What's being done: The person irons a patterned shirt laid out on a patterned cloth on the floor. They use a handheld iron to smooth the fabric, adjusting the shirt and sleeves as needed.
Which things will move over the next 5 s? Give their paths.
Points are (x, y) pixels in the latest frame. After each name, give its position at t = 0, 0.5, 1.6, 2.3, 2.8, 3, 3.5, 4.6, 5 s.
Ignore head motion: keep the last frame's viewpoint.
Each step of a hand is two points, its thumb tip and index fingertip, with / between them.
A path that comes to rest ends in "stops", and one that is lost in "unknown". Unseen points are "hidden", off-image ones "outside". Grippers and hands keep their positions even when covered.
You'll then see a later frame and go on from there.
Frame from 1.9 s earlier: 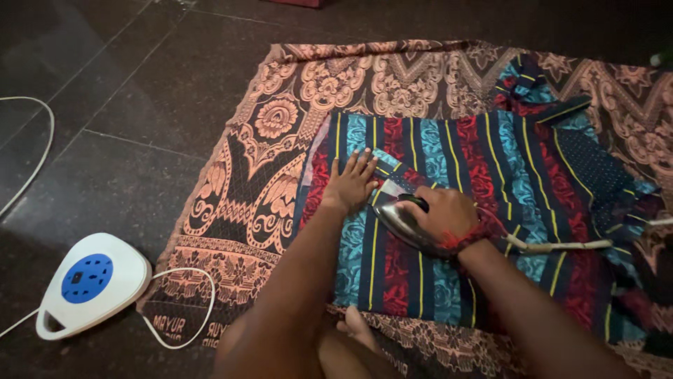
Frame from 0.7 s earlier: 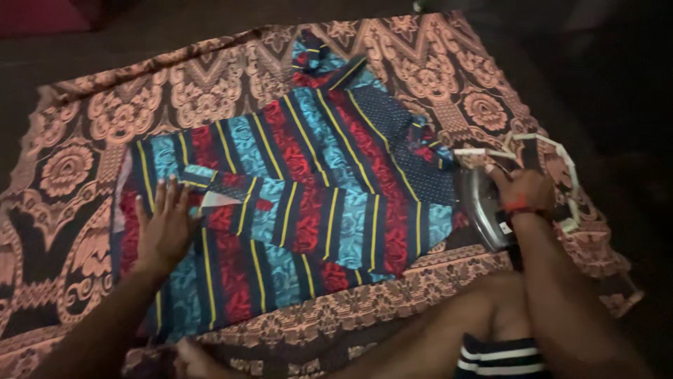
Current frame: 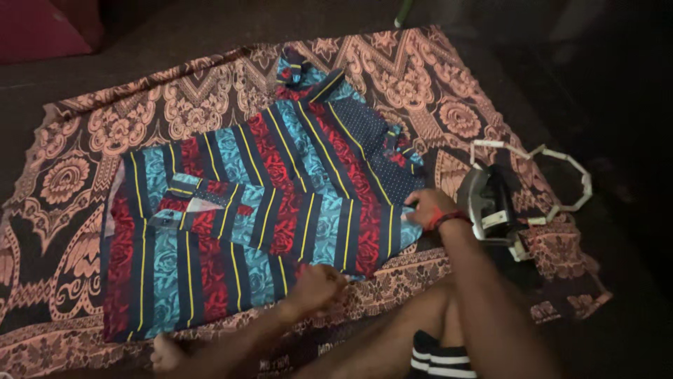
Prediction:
navy, red and blue striped shirt: (268, 214) (266, 213) (266, 219) (233, 222) (243, 217) (251, 225) (264, 239) (274, 231) (326, 176)
left hand: (345, 279)/(343, 292) (345, 268)/(342, 269) (364, 297)/(368, 277) (336, 247)/(323, 216) (335, 248)/(335, 227) (357, 265)/(368, 248) (312, 121)/(337, 100) (211, 235)/(204, 210) (230, 260)/(227, 229)
right hand: (405, 219)/(409, 205) (431, 204)/(444, 205) (433, 211)/(435, 219) (352, 233)/(344, 201) (353, 209)/(356, 218) (357, 207)/(359, 198) (368, 221)/(352, 190) (423, 167)/(394, 174) outside

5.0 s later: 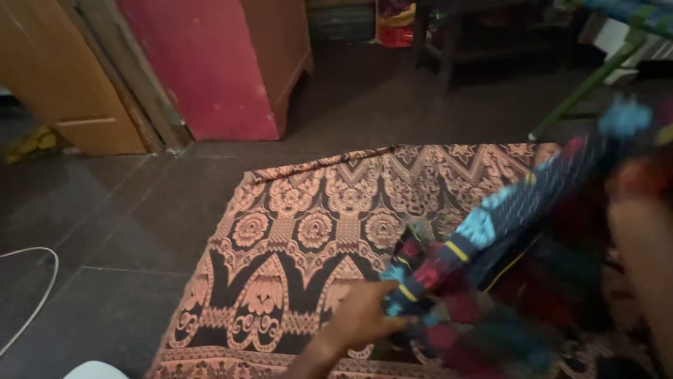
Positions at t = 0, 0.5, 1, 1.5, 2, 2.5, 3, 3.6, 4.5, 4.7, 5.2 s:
navy, red and blue striped shirt: (515, 268) (424, 177) (374, 218) (378, 225) (379, 206) (378, 217) (419, 252) (423, 262) (415, 255) (412, 251) (398, 253)
left hand: (413, 322)/(406, 292) (372, 270)/(374, 275) (389, 298)/(399, 296) (338, 300)/(311, 308) (388, 307)/(390, 280) (377, 309)/(387, 284) (391, 325)/(393, 321) (303, 272)/(293, 275) (289, 273)/(280, 254) (313, 263)/(304, 244) (333, 274)/(308, 249)
right hand: (604, 126)/(596, 129) (312, 198)/(314, 179) (394, 366)/(399, 335) (414, 342)/(418, 357) (464, 230)/(458, 237) (483, 217)/(482, 226) (586, 307)/(593, 323) (481, 334)/(478, 304) (426, 338)/(418, 319) (463, 288)/(468, 261) (497, 242)/(501, 238)

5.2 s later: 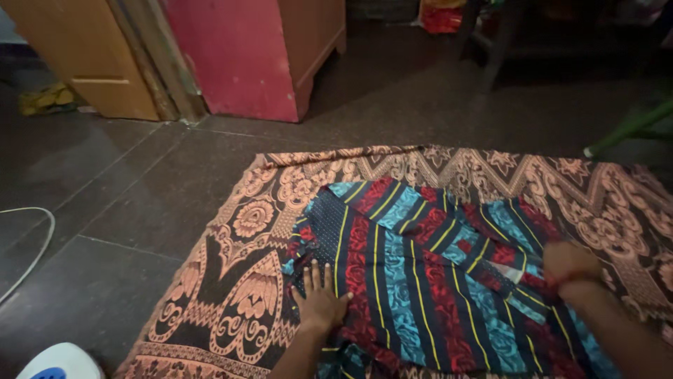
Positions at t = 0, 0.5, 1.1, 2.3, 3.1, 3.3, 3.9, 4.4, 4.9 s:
navy, red and blue striped shirt: (426, 274) (441, 288) (438, 268) (457, 274) (459, 276) (455, 278) (463, 281) (455, 304) (433, 299)
left hand: (351, 294)/(324, 264) (345, 299)/(323, 270) (335, 229)/(320, 206) (326, 241)/(296, 219) (325, 323)/(332, 333) (328, 332)/(325, 325) (305, 371)/(321, 372) (271, 362)/(266, 354) outside
right hand: (546, 269)/(550, 264) (584, 199)/(571, 205) (532, 239)/(566, 216) (562, 317)/(575, 292) (594, 364)/(591, 373) (612, 371)/(632, 377) outside outside (621, 357)/(640, 348)

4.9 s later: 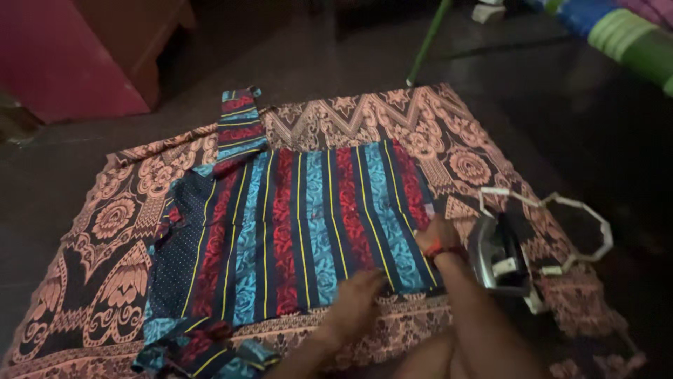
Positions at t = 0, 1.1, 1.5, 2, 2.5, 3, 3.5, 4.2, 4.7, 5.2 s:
left hand: (382, 308)/(386, 283) (439, 302)/(442, 290) (429, 300)/(437, 285) (343, 297)/(345, 283) (236, 316)/(219, 295) (240, 326)/(224, 321) (234, 315)/(222, 308) (378, 309)/(388, 289) (409, 314)/(415, 291) (409, 315)/(416, 290)
right hand: (421, 231)/(435, 222) (425, 227)/(427, 225) (423, 231)/(441, 211) (428, 279)/(446, 271) (427, 284)/(443, 282) (426, 281)/(439, 280) (430, 276)/(440, 277) (429, 225)/(424, 222) (422, 224)/(422, 217) (433, 224)/(433, 216)

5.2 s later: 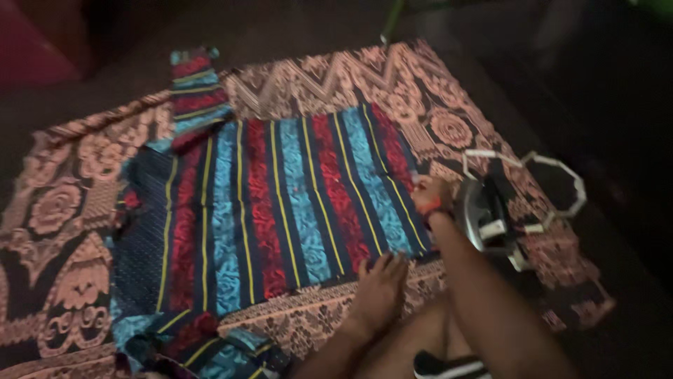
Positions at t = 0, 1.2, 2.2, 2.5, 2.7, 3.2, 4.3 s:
silver and black clothes iron: (487, 216) (478, 204) (366, 228) (360, 229) (375, 212) (396, 215) (399, 228)
left hand: (400, 285)/(405, 259) (373, 279)/(377, 267) (264, 242)/(244, 225) (284, 243)/(264, 221) (289, 243)/(269, 217) (285, 247)/(269, 222) (402, 157)/(409, 156)
right hand: (414, 190)/(414, 182) (475, 183)/(489, 172) (364, 207)/(364, 184) (352, 210)/(348, 192) (376, 192)/(382, 176) (396, 192)/(404, 179) (404, 190)/(406, 191)

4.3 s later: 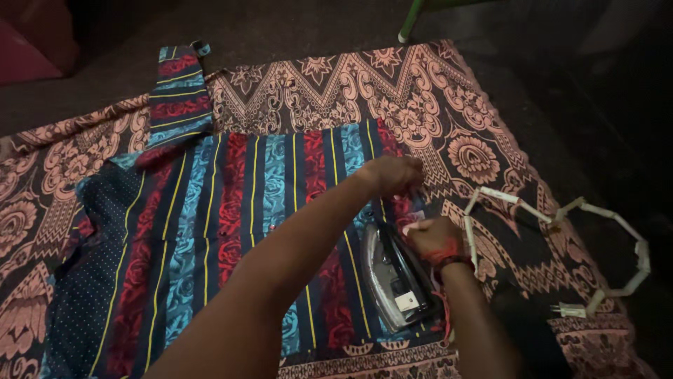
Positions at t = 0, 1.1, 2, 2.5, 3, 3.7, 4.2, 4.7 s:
silver and black clothes iron: (396, 279) (396, 279) (403, 255) (406, 248) (406, 261) (410, 264) stops
left hand: (407, 190)/(415, 189) (361, 207)/(367, 180) (258, 311)/(241, 279) (258, 309)/(242, 278) (259, 309)/(244, 277) outside/(340, 333) stops
right hand: (407, 232)/(409, 232) (403, 230)/(409, 212) (403, 236)/(417, 210) (406, 232)/(422, 206) (402, 244)/(407, 218) (405, 241)/(423, 228) (407, 241)/(422, 229) (402, 251)/(413, 231)

